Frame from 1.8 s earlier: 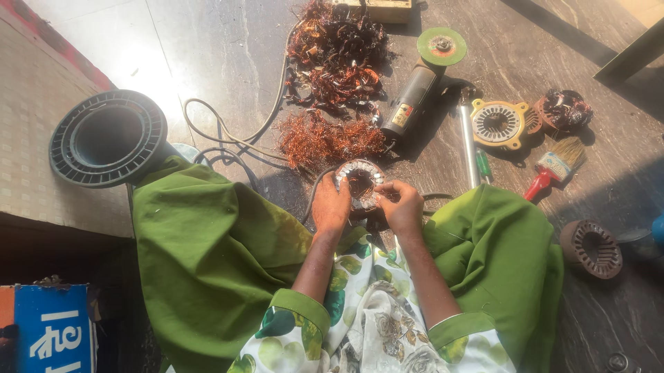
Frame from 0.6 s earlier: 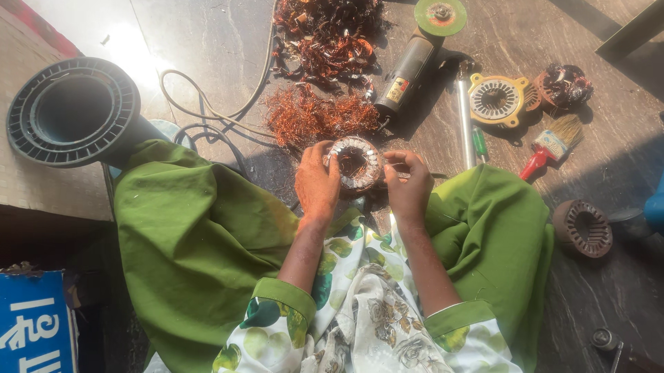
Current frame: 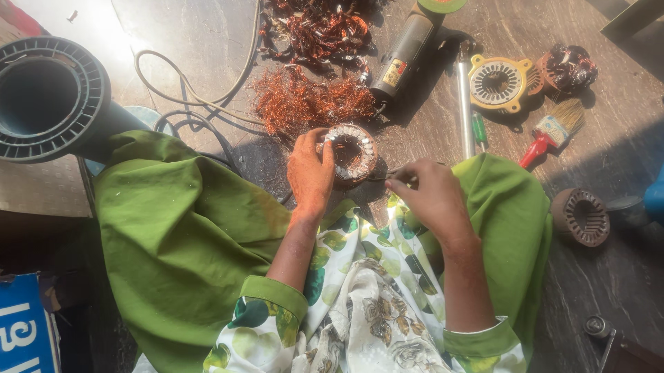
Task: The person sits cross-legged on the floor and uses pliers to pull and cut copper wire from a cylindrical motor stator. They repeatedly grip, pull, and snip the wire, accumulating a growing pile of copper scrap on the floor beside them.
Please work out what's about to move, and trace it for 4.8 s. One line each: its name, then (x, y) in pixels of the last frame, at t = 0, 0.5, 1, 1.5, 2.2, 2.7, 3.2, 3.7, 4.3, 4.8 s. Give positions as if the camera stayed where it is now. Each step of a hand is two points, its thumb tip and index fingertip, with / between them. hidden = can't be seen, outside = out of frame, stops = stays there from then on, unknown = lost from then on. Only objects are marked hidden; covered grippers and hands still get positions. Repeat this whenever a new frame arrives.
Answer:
round motor stator with copper windings: (349, 153) (372, 165) (375, 163) (372, 178) (366, 182) (355, 163) (353, 160) (354, 155) (356, 163) (356, 166)
metal cutting pliers: (388, 175) (388, 175) (388, 175) (388, 175) (411, 197) (406, 178) (399, 174) (404, 165) (426, 166) (382, 218)
left hand: (328, 143)/(324, 131) (348, 156)/(344, 143) (368, 172)/(369, 146) (347, 154)/(331, 131) (368, 183)/(348, 145) (354, 181)/(340, 136) (355, 179)/(342, 132) (365, 172)/(336, 129) (353, 148)/(351, 141) (350, 142)/(349, 154)
right hand: (390, 186)/(399, 182) (464, 218)/(474, 212) (400, 191)/(402, 165) (406, 171)/(414, 162) (422, 208)/(421, 177) (409, 194)/(423, 166) (405, 185)/(406, 161) (408, 182)/(413, 169) (426, 212)/(421, 190) (389, 252)/(379, 236)

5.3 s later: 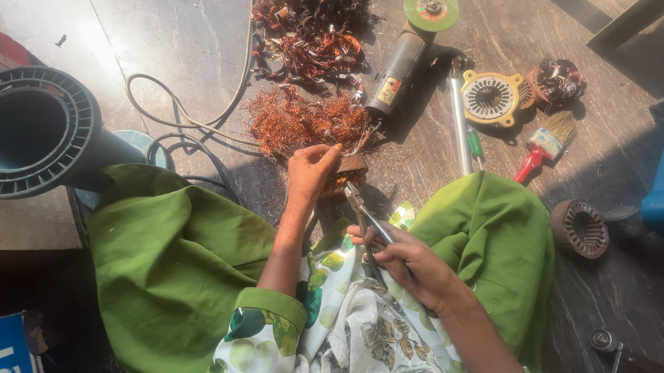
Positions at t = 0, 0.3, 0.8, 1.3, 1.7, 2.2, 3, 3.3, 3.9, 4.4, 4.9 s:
round motor stator with copper windings: (345, 172) (349, 170) (353, 178) (371, 219) (399, 252) (404, 250) (345, 187) (341, 177) (330, 156) (331, 161) (335, 156)
metal cutting pliers: (367, 220) (372, 214) (374, 226) (396, 289) (426, 350) (424, 334) (367, 226) (368, 208) (360, 179) (367, 212) (358, 199)
left hand: (338, 146)/(341, 157) (343, 142)/(344, 152) (344, 152)/(346, 164) (377, 183)/(367, 182) (407, 207)/(394, 191) (408, 204)/(402, 196) (342, 159)/(341, 165) (335, 145)/(337, 159) (321, 121)/(321, 136) (333, 127)/(328, 139) (336, 128)/(339, 137)
right hand: (381, 255)/(369, 241) (392, 244)/(375, 232) (389, 245)/(376, 238) (415, 311)/(379, 274) outside/(400, 317) (441, 358)/(405, 307) (360, 258)/(359, 244) (363, 239)/(365, 227) (363, 197)/(359, 177) (377, 232)/(363, 227) (362, 212)/(343, 207)

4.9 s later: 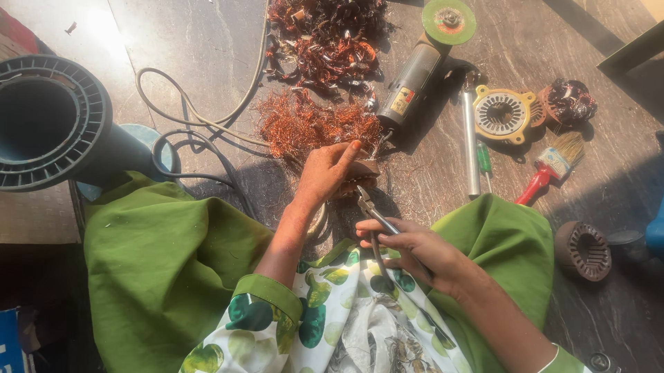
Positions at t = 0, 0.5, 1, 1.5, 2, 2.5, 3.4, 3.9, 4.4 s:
round motor stator with copper windings: (355, 175) (356, 178) (360, 192) (364, 195) (354, 175) (357, 173) (362, 192) (365, 198) (371, 203)
metal cutting pliers: (377, 221) (380, 220) (386, 229) (396, 228) (390, 208) (389, 210) (393, 239) (398, 244) (401, 246)
left hand: (358, 147)/(359, 154) (346, 143)/(346, 159) (366, 161)/(355, 177) (382, 167)/(367, 180) (361, 145)/(350, 153) (355, 141)/(354, 154) (357, 158)/(352, 179) (367, 168)/(359, 188) (372, 174)/(364, 187)
right hand: (381, 235)/(362, 228) (382, 222)/(376, 231) (390, 218)/(385, 235) (393, 232)/(388, 242) (400, 227)/(392, 219) (389, 228)/(380, 222) (416, 263)/(381, 237) (430, 255)/(384, 242) (422, 246)/(395, 244)

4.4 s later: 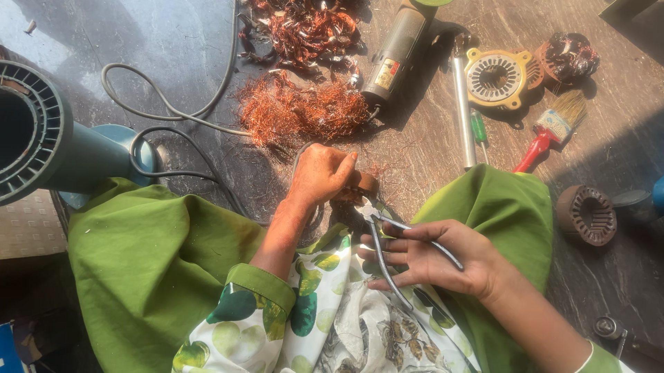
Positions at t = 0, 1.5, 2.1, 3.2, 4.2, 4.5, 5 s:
round motor stator with copper windings: (356, 185) (335, 162) (323, 149) (338, 161) (345, 171) stops
metal cutting pliers: (385, 229) (377, 185) (360, 154) (370, 205) (365, 215) stops
left hand: (353, 155)/(348, 170) (329, 124)/(323, 142) (299, 117)/(307, 134) (319, 127)/(322, 153) (333, 140)/(333, 161) (333, 141)/(334, 154) (336, 142)/(334, 160)
right hand: (406, 227)/(379, 227) (382, 203)/(382, 202) (377, 175)/(364, 147) (382, 218)/(351, 207) (386, 213)/(359, 207) (387, 223)/(355, 218) (381, 222)/(349, 220)

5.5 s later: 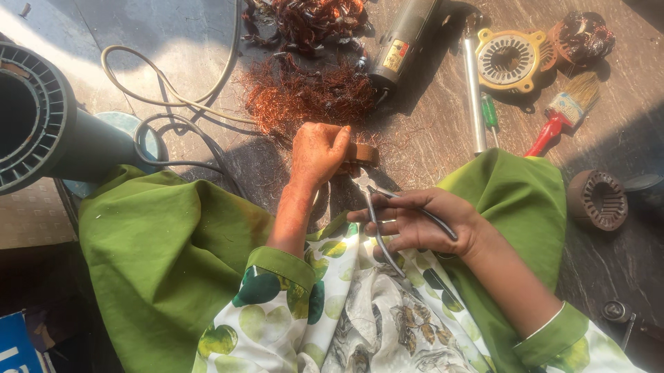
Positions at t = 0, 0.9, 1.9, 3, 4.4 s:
round motor stator with copper windings: (356, 159) (354, 155) (358, 158) (353, 155) (335, 146)
metal cutting pliers: (382, 203) (381, 200) (387, 201) (387, 194) (373, 141)
left hand: (347, 129)/(345, 144) (341, 124)/(339, 143) (350, 126)/(347, 141) (342, 119)/(337, 143) (301, 122)/(316, 137)
right hand: (392, 195)/(372, 203) (398, 222)/(364, 204) (396, 194)/(380, 203) (396, 188)/(378, 198) (392, 154)/(377, 132)

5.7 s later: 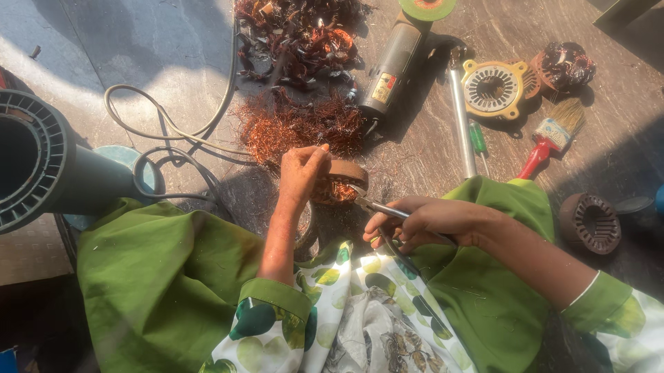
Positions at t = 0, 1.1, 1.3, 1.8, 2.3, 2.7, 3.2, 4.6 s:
metal cutting pliers: (383, 213) (379, 186) (374, 175) (390, 165) (387, 212) (398, 228) (374, 214) (375, 206)
left hand: (326, 144)/(330, 164) (318, 138)/(324, 161) (313, 148)/(323, 165) (325, 143)/(330, 168) (325, 144)/(329, 169) (323, 139)/(324, 162) (324, 138)/(324, 163) (303, 143)/(312, 160)
right hand: (404, 239)/(371, 233) (388, 200)/(387, 187) (393, 183)/(384, 170) (397, 161)/(392, 157) (408, 235)/(401, 211) (410, 251)/(381, 228) (385, 235)/(358, 226) (386, 202)/(381, 196)

